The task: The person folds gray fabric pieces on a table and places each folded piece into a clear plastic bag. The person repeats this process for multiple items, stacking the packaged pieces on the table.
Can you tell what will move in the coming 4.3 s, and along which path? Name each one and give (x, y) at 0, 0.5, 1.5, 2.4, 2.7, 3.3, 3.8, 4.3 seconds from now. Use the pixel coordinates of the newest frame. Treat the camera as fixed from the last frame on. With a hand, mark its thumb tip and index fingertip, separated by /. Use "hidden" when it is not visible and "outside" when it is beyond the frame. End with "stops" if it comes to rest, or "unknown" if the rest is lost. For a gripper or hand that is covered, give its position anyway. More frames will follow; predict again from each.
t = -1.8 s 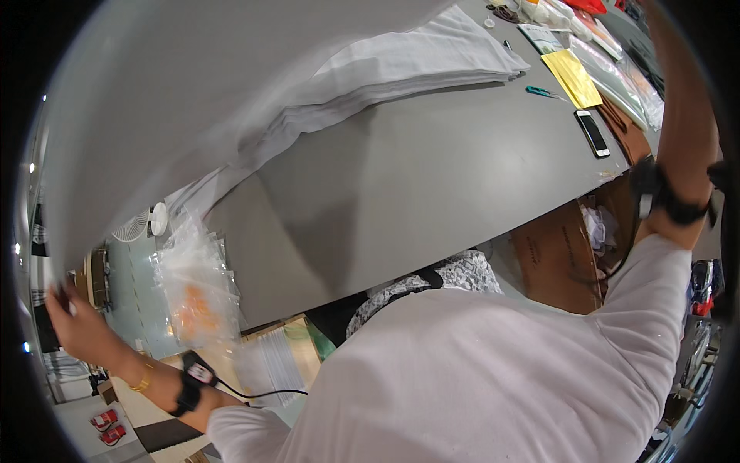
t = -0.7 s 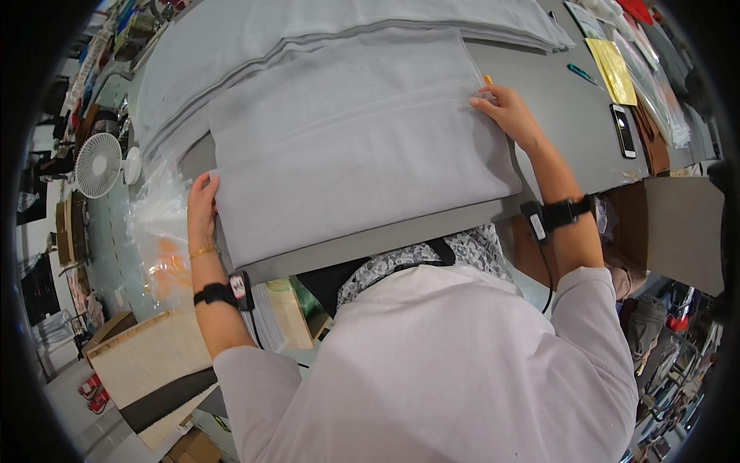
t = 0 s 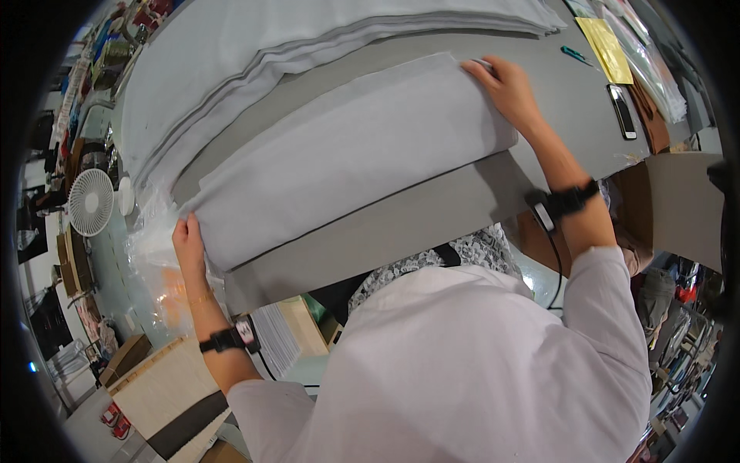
gray fabric piece: (347, 156) (360, 138) (317, 180) (309, 170) (335, 178) (344, 148) stops
clear plastic zip bag: hidden hidden hidden hidden hidden (181, 218) (324, 215) (183, 169)
left hand: (192, 215)/(197, 225) (287, 208)/(269, 176) (259, 219)/(252, 219) (307, 209)/(273, 180) (229, 244)/(224, 236) (192, 252)/(189, 246) (232, 262)/(224, 247) (144, 256)/(140, 247)
right hand: (466, 67)/(479, 76) (497, 94)/(506, 89) (372, 179)/(355, 151) (375, 169)/(350, 129) (340, 213)/(309, 185) (250, 250)/(241, 244) (402, 238)/(402, 230) (396, 184)/(378, 138)

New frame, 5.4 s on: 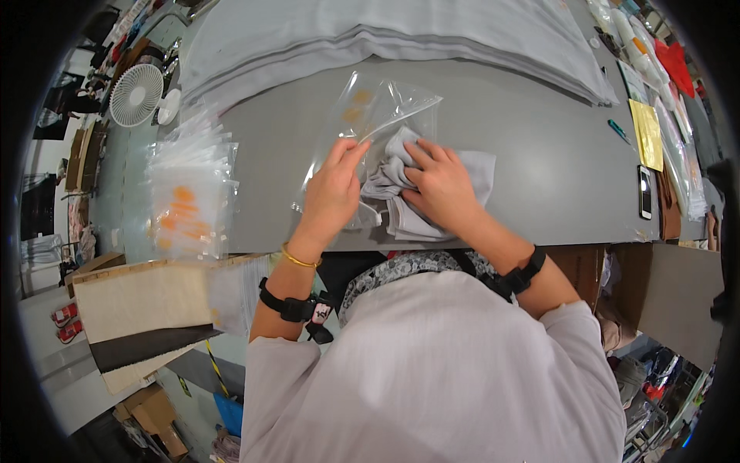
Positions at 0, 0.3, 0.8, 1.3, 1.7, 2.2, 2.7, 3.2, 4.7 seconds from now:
gray fabric piece: (434, 191) (380, 146) (367, 140) (360, 130) (357, 130) (356, 140) (352, 202) (196, 345) hidden
clear plastic zip bag: (364, 127) (366, 132) (374, 138) (374, 130) (369, 130) (367, 143) (392, 188) (201, 344) hidden
gray fabric piece: (382, 16) (382, 16) (382, 16) (382, 16) (382, 16) (382, 16) (382, 16) (382, 16) outside
left hand: (366, 180)/(382, 150) (367, 199)/(383, 169) (427, 221)/(400, 177) (357, 224)/(359, 203) (328, 211)/(332, 204) (324, 227)/(326, 225) (295, 243)/(290, 210) (196, 341)/(189, 338) outside
right hand: (406, 192)/(406, 170) (390, 185)/(372, 133) (381, 160)/(355, 134) (374, 177)/(347, 164) (377, 215)/(355, 190) (434, 155)/(423, 148) (369, 159)/(344, 149) (453, 136)/(460, 139) (575, 66)/(576, 58)

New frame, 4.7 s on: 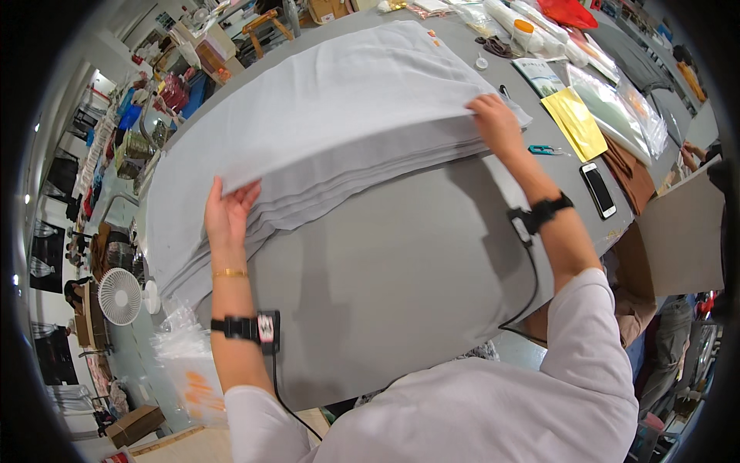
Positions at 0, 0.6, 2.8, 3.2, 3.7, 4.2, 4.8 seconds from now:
gray fabric piece: (335, 104) (310, 213) (121, 255) (333, 350) (335, 297) (341, 306) (333, 274)
left hand: (217, 179)/(239, 171) (180, 273)/(184, 266) unknown
right hand: (469, 117)/(465, 107) (619, 264)/(617, 249) (621, 255)/(645, 205) (504, 391)/(520, 392) (441, 256)/(442, 254) (485, 336)/(471, 319) (403, 199)/(426, 191)

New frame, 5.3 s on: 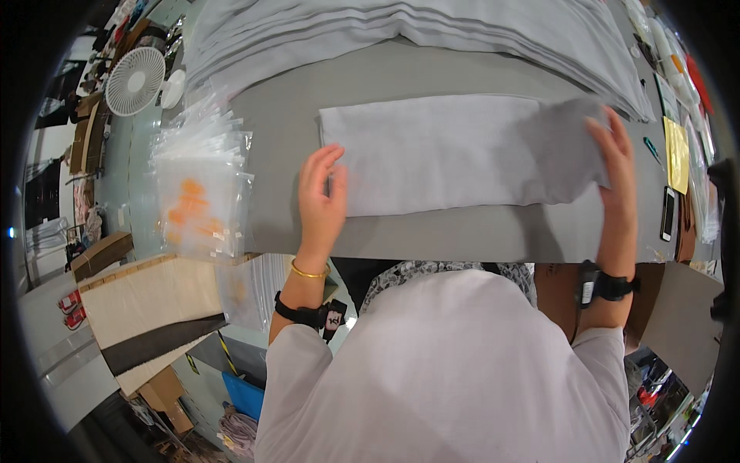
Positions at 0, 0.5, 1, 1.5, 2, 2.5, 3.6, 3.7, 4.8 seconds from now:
gray fabric piece: (457, 150) (401, 151) (400, 153) (402, 153) (409, 153) (415, 149) (441, 145) stops
clear plastic zip bag: hidden hidden hidden hidden hidden hidden (202, 184) (201, 182) (414, 192)
left hand: (353, 170)/(338, 148) (351, 167)/(342, 145) (334, 183)/(321, 182) (327, 178)/(319, 182) (381, 169)/(368, 130) (414, 179)/(381, 142) (198, 157)/(202, 163) (200, 157)/(202, 163) (327, 236)/(324, 224)
right hand: (587, 124)/(585, 111) (427, 148)/(437, 111) (455, 99)/(459, 80) (448, 94)/(450, 87) (448, 93)/(455, 89) (460, 173)/(449, 130) (432, 402)/(346, 346) (418, 347)/(362, 310) (482, 233)/(489, 224)

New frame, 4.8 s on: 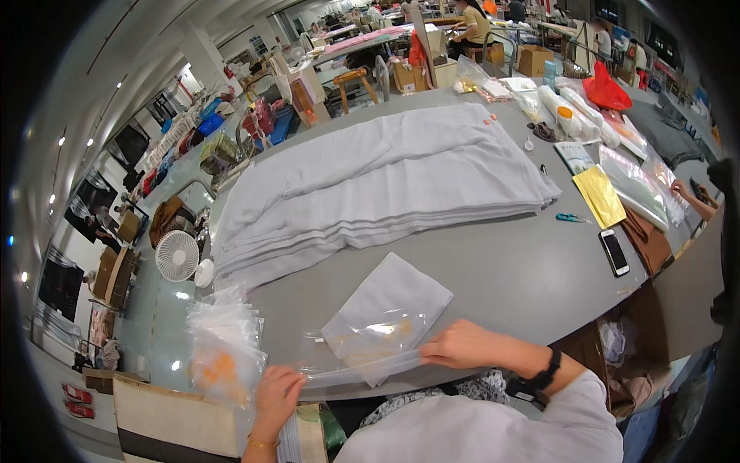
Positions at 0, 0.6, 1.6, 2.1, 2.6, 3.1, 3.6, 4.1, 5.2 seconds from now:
gray fabric piece: (387, 315) (387, 315) (441, 324) (386, 322) (358, 316) (344, 311) (335, 306) (339, 306) (342, 322)
clear plastic zip bag: (364, 347) (249, 287) (350, 314) (344, 310) (356, 311) (354, 309) (339, 305) (343, 305) (351, 317)
left hand: (313, 381)/(310, 374) (230, 305)/(230, 289) (366, 352)/(371, 338) (358, 344)/(371, 320) (417, 379)/(398, 347) (401, 381)/(387, 351) (327, 373)/(328, 367) (337, 379)/(334, 377) (345, 355)/(332, 336)
right hand: (420, 364)/(427, 357) (413, 319)/(406, 298) (422, 323)/(410, 305) (361, 340)/(351, 312) (389, 332)/(362, 322) (368, 338)/(343, 333) (355, 353)/(334, 334) (355, 372)/(350, 369) (360, 312)/(337, 290)

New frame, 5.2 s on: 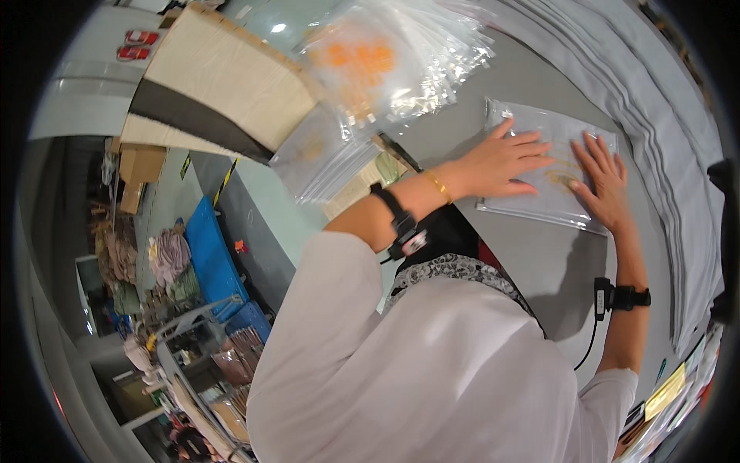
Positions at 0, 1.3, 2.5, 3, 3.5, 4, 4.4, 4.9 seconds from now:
gray fabric piece: (547, 166) (315, 149) hidden hidden hidden (313, 149) (313, 149) hidden
clear plastic zip bag: (547, 166) (315, 149) hidden hidden hidden (313, 149) (313, 149) hidden
gray fabric piece: (642, 93) (642, 93) (702, 156) (698, 194) (651, 226) (640, 183) (634, 169) (616, 179)
left hand: (523, 197)/(536, 169) (292, 170)/(295, 176) unknown
right hand: (571, 185)/(578, 144) (533, 260)/(542, 225) (720, 280)/(721, 275) (677, 357)/(681, 353) (563, 441)/(574, 435) (583, 451)/(591, 447) (584, 448)/(591, 445) (591, 440)/(599, 434)

